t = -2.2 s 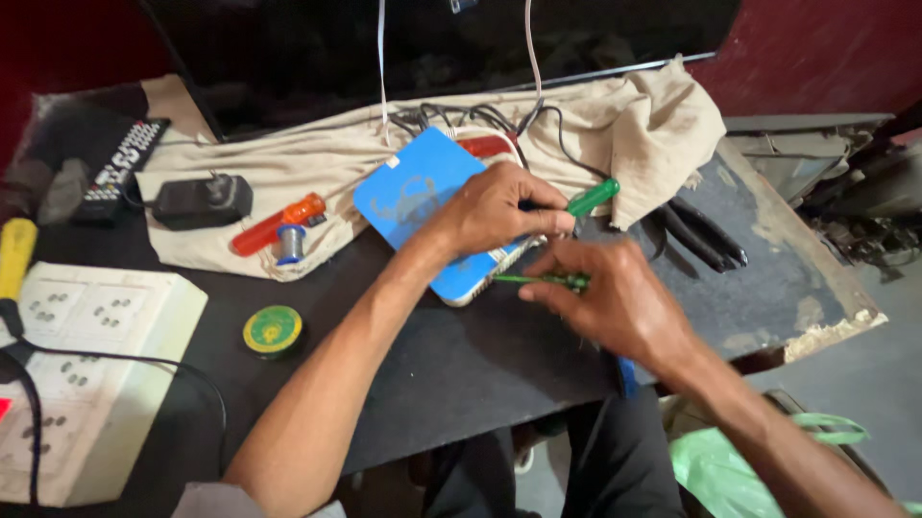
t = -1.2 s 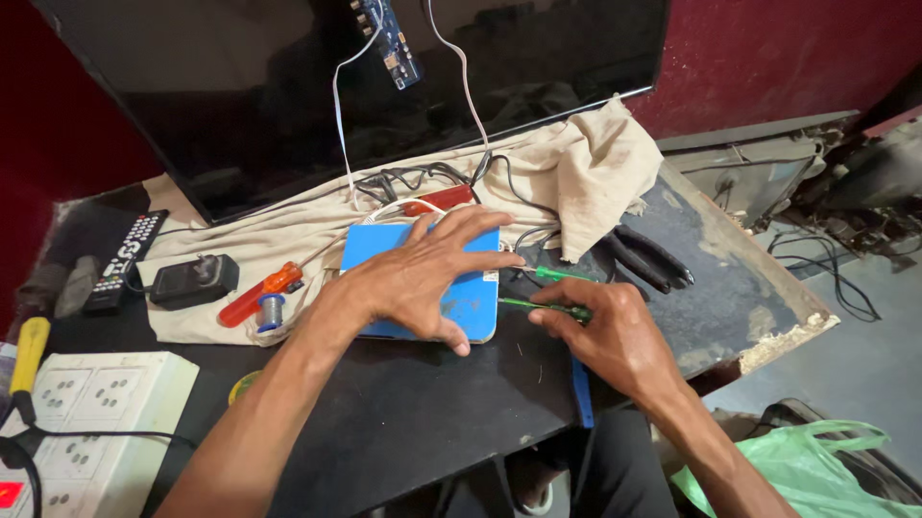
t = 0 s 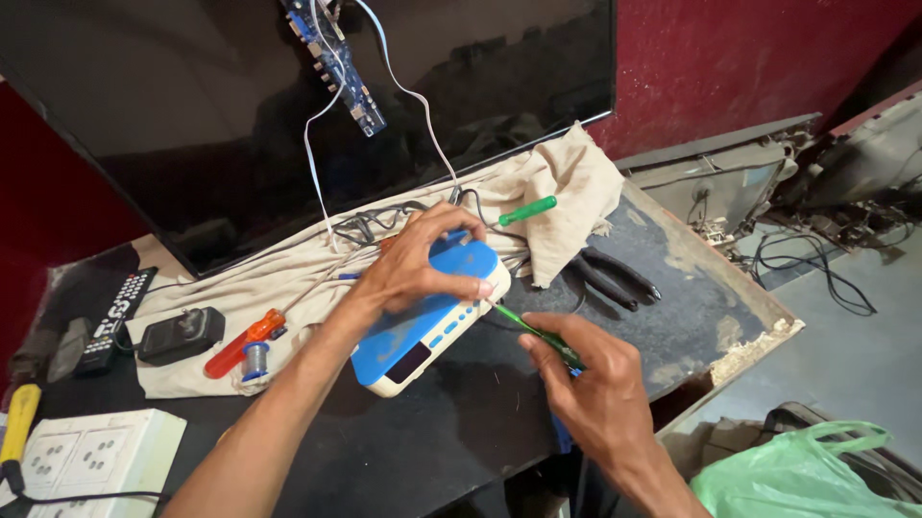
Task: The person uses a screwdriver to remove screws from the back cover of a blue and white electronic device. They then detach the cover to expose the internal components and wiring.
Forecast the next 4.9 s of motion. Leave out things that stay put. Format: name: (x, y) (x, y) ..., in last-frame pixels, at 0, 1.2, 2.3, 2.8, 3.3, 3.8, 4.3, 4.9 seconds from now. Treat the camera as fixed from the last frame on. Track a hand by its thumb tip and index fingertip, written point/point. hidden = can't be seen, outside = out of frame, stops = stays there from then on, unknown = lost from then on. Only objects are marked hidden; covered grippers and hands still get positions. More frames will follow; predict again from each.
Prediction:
blue and white set-top box: (426, 314) (410, 335) (409, 341) (415, 338) (420, 336) (416, 328) (414, 337) (415, 350)
green screwdriver with green insulated shaft: (542, 335) (510, 337) hidden (515, 327) (554, 338) (556, 320) stops
left hand: (483, 294)/(476, 245) (498, 316)/(475, 278) (504, 316)/(473, 267) (500, 301)/(487, 256) (468, 369)/(453, 260) (454, 312)/(414, 230) (436, 306)/(419, 245) (422, 338)/(422, 255)
right hand: (527, 339)/(534, 318) (512, 342)/(516, 340) (496, 337)/(497, 330) (508, 344)/(498, 335) (554, 350)/(550, 332) (423, 444)/(480, 246) (439, 319)/(476, 243) (444, 335)/(433, 244)

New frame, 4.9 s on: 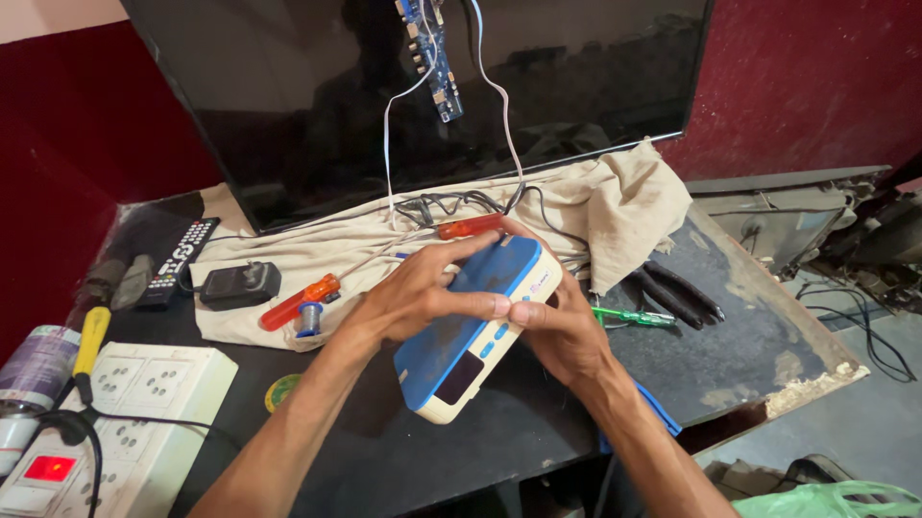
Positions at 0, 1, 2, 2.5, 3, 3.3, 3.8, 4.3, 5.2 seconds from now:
blue and white set-top box: (475, 325) (438, 320) (437, 310) (433, 311) (436, 308) (436, 309) (430, 321) (438, 320) (424, 308)
green screwdriver with green insulated shaft: (628, 315) (595, 306) (489, 350) (462, 375) (493, 354) (494, 338) hidden hidden (482, 315)
left hand: (493, 312)/(489, 237) (478, 298)/(438, 229) (471, 289)/(432, 228) (469, 289)/(434, 231) (467, 285)/(426, 229) (469, 284)/(429, 231) (491, 308)/(431, 236) (487, 304)/(430, 233) (454, 281)/(414, 237)
right hand: (516, 312)/(505, 227) (590, 305)/(578, 278) (534, 360)/(490, 335) (525, 396)/(466, 362) (538, 371)/(490, 337) (541, 354)/(492, 322) (486, 296)/(466, 302) (506, 344)/(513, 328) (532, 344)/(481, 308)

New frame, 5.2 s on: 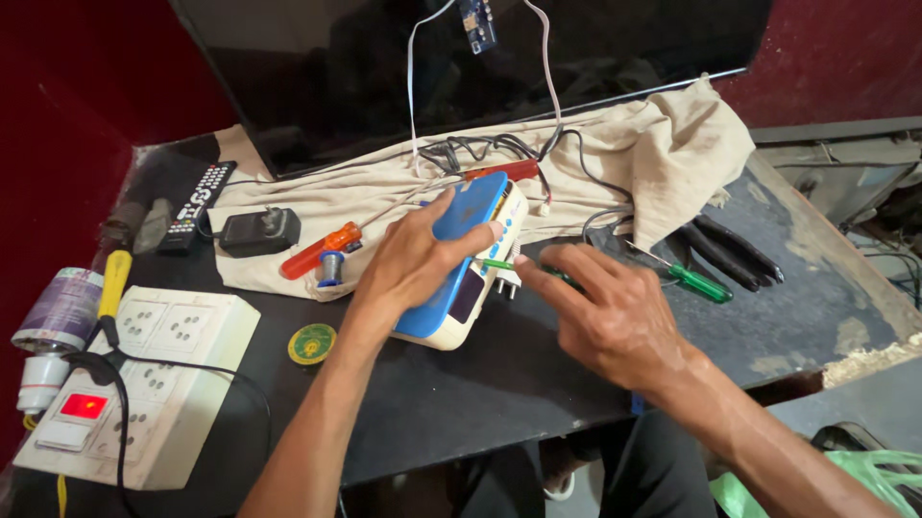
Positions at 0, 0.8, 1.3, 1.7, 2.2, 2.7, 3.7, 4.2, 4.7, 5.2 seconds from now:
blue and white set-top box: (458, 262) (460, 264) (460, 266) (460, 268) (462, 267) (463, 265) (466, 269) (461, 267) (458, 261) (481, 275)
green screwdriver with green insulated shaft: (530, 269) (533, 319) (517, 334) (515, 327) (505, 327) (499, 323) (502, 325) (493, 349) (539, 353) (594, 356)
left hand: (492, 233)/(448, 186) (492, 234)/(455, 197) (490, 236)/(456, 206) (493, 242)/(465, 214) (493, 237)/(464, 216) (493, 238)/(461, 212) (496, 246)/(452, 204) (500, 239)/(466, 221) (512, 229)/(436, 195) (515, 254)/(442, 201)
right hand: (576, 304)/(523, 263) (567, 340)/(519, 310) (549, 365)/(496, 327) (557, 367)/(497, 324) (555, 358)/(497, 324) (545, 349)/(495, 317) (558, 352)/(504, 314) (542, 395)/(498, 332) (572, 387)/(535, 340) (613, 382)/(593, 346)

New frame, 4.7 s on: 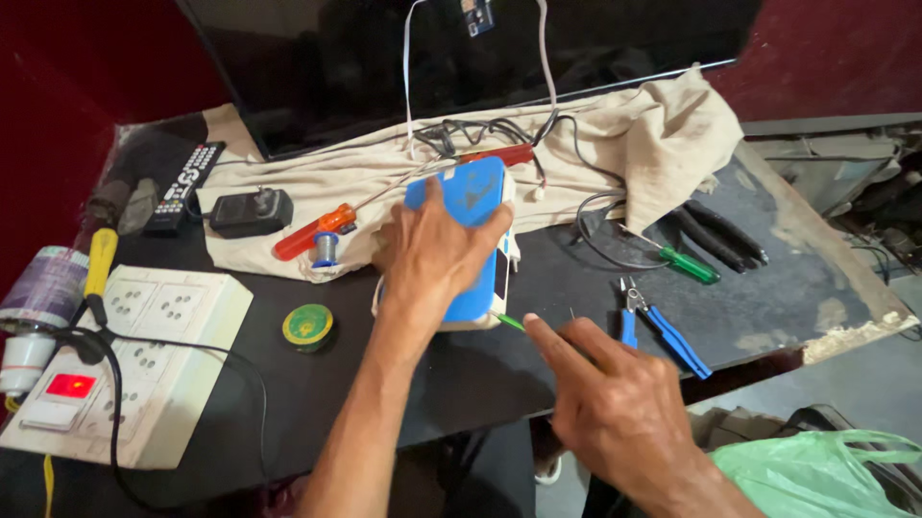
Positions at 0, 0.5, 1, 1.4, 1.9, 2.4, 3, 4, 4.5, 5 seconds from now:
blue and white set-top box: (454, 245) (477, 259) (482, 254) (484, 243) (478, 241) (471, 240) (470, 236) (470, 230) (479, 231) (478, 233)
green screwdriver with green insulated shaft: (536, 334) (590, 337) (598, 332) (593, 315) (581, 319) (580, 296) (597, 302) (573, 314) stops
left hand: (509, 212)/(432, 179) (511, 237)/(438, 185) (559, 308)/(564, 278) (536, 315)/(545, 270) (527, 296)/(530, 262) (527, 296)/(525, 257) (530, 286)/(523, 247) (531, 274)/(531, 237) (546, 255)/(533, 230) (554, 248)/(540, 232)
right hand: (568, 368)/(533, 321) (608, 362)/(590, 327) (609, 350)/(598, 314) (603, 341)/(587, 304) (577, 341)/(570, 307) (602, 321)/(572, 289) (584, 308)/(575, 280) (567, 323)/(563, 303) stops

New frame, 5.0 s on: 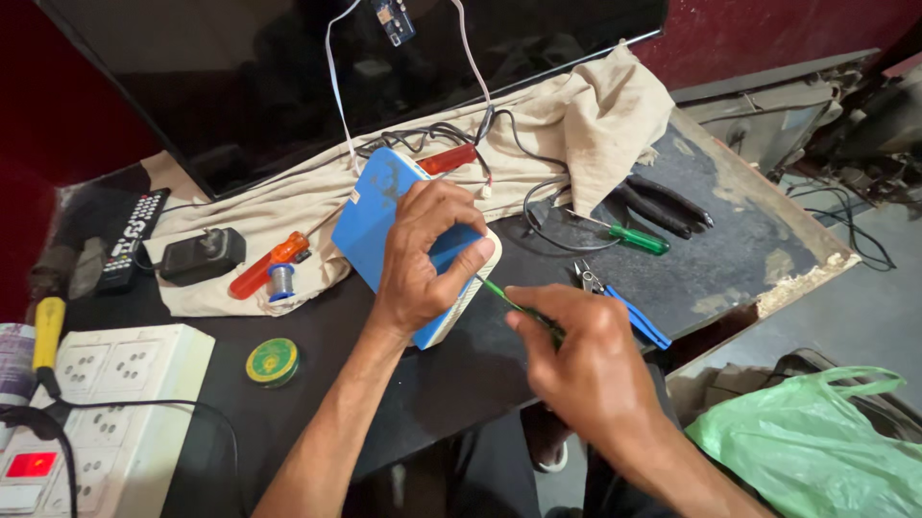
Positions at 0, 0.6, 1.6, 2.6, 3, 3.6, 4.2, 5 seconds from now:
blue and white set-top box: (412, 245) (412, 242) (420, 238) (427, 238) (427, 233) (405, 231) (414, 228) (420, 249)
green screwdriver with green insulated shaft: (526, 311) (526, 302) (534, 293) (539, 285) (545, 298) (592, 242) (599, 256) (607, 275)
left hand: (491, 248)/(475, 234) (505, 255)/(478, 231) (503, 234)/(489, 221) (508, 231)/(493, 216) (510, 232)/(496, 216) (456, 232)/(440, 217) (449, 260)/(378, 159) (398, 226)/(302, 190)
right hand: (519, 321)/(513, 294) (516, 307)/(514, 288) (523, 292)/(517, 279) (530, 279)/(522, 287) (532, 318)/(528, 301) (597, 257)/(591, 242) (564, 215)/(568, 176) (429, 198)/(403, 168)

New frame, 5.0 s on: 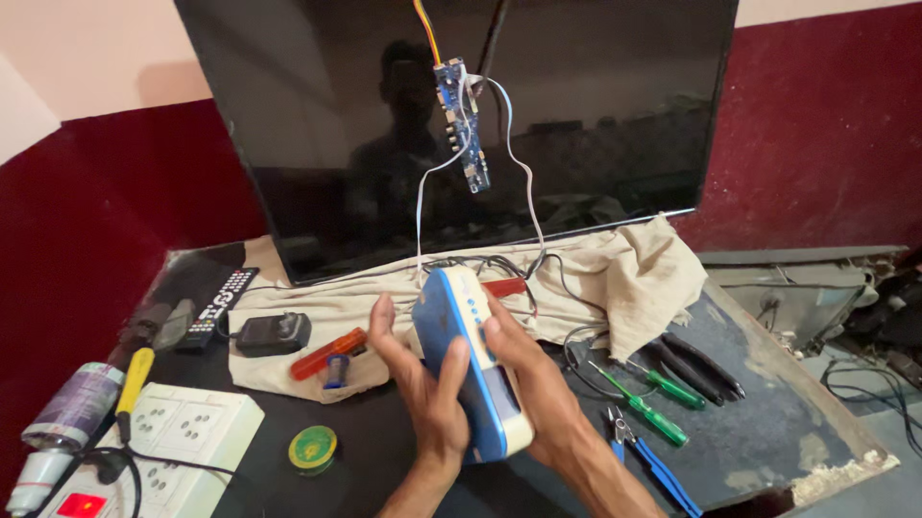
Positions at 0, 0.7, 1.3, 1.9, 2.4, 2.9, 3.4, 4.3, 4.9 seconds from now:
blue and white set-top box: (473, 363) (455, 412) (463, 416) (476, 424) (459, 426) (455, 387) (469, 404) (441, 417) (451, 401)
left hand: (460, 341)/(384, 296) outside/(411, 307) (459, 508)/(437, 309) outside/(466, 352) (453, 441)/(458, 374) (460, 422)/(430, 337) (453, 476)/(452, 341) (402, 458)/(444, 355) (478, 435)/(463, 323)
right hand: (491, 323)/(468, 290) (466, 497)/(462, 301) (481, 496)/(464, 312) (473, 504)/(529, 375) (504, 507)/(494, 486) (506, 431)/(514, 370) (495, 433)/(470, 381) (461, 517)/(460, 461) (498, 432)/(504, 395)

